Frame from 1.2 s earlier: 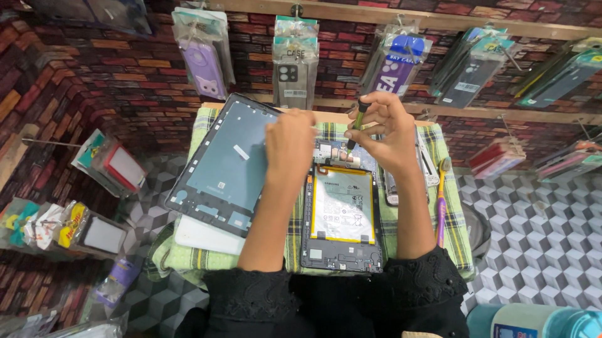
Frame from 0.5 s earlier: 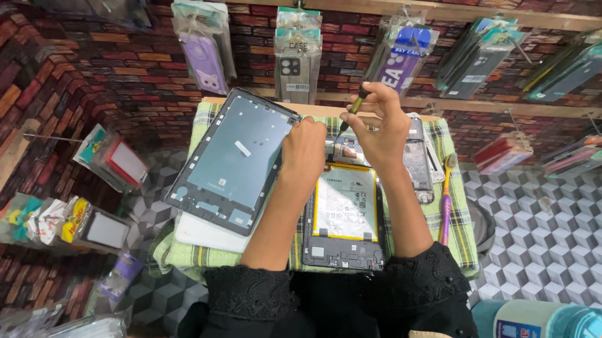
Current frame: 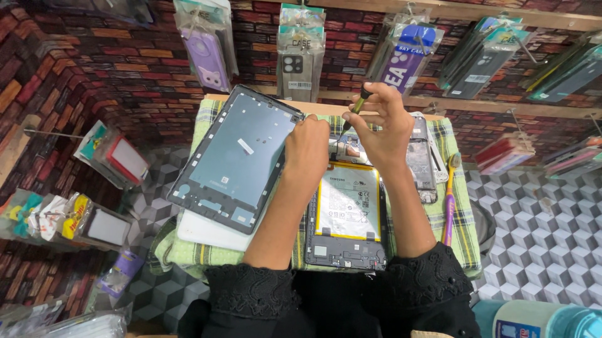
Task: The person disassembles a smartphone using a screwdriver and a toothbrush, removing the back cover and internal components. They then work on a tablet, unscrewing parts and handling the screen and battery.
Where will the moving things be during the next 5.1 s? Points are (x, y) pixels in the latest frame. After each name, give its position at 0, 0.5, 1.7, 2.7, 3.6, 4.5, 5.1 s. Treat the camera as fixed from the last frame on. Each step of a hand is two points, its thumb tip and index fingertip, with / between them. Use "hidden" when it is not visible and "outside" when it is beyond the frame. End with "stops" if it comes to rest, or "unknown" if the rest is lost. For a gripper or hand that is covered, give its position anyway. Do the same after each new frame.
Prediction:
left hand: (316, 147)/(320, 137) (317, 152)/(320, 139) (314, 145)/(319, 137) (316, 146)/(319, 139) (320, 152)/(321, 138) (323, 150)/(324, 137) (280, 114)/(285, 115)
right hand: (347, 113)/(367, 86) (351, 115)/(366, 85) (356, 118)/(368, 85) (351, 121)/(364, 86) (347, 115)/(374, 82) (348, 115)/(375, 81) (341, 125)/(363, 84)

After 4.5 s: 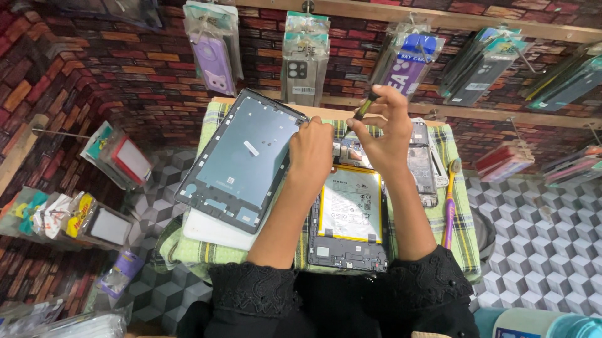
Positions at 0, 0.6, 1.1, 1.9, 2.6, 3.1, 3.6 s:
small black and yellow-green screwdriver: (360, 113) (353, 118) (349, 117) (340, 120) (337, 122) (336, 121) (341, 122)
left hand: (324, 155)/(326, 141) (283, 118)/(287, 119) (268, 123)/(275, 125) (298, 119)/(300, 122) (302, 119)/(304, 124) stops
right hand: (350, 120)/(377, 87) (343, 130)/(365, 90) (336, 132)/(360, 92) (332, 129)/(354, 98) (329, 131)/(348, 102) (330, 134)/(348, 101) (336, 131)/(354, 102)

